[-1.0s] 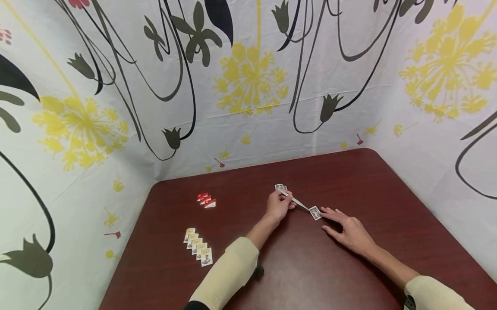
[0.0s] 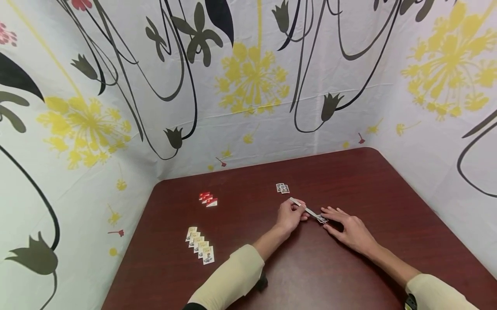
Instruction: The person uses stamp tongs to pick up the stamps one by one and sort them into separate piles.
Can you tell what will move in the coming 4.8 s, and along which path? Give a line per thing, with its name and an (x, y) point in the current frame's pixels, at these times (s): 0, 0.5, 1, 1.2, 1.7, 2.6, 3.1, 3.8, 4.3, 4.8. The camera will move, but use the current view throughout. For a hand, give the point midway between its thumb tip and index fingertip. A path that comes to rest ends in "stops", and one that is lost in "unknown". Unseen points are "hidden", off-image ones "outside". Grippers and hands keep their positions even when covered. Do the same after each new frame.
metal stamp tongs: (306, 209) (300, 206) (295, 204) (295, 205) (300, 209) (297, 208) (284, 194) (273, 180) stops
gray stamp with white border: (322, 220) (320, 221) (314, 216) (316, 217) (320, 220) (319, 222) (305, 206) (290, 191) stops
left hand: (310, 206) (303, 201) (296, 200) (297, 201) (303, 206) (299, 203) (285, 189) (274, 174) stops

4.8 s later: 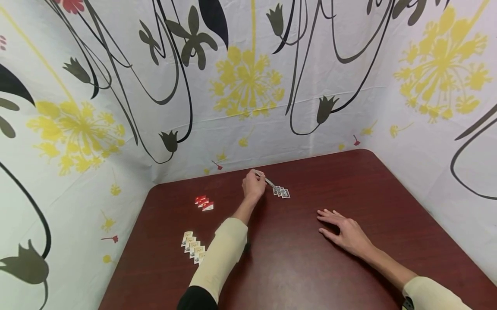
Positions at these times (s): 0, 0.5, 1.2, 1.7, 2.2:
metal stamp tongs: (268, 182) (257, 187) (258, 213) stops
left hand: (268, 174) (255, 180) (260, 202) (258, 199) (256, 197)

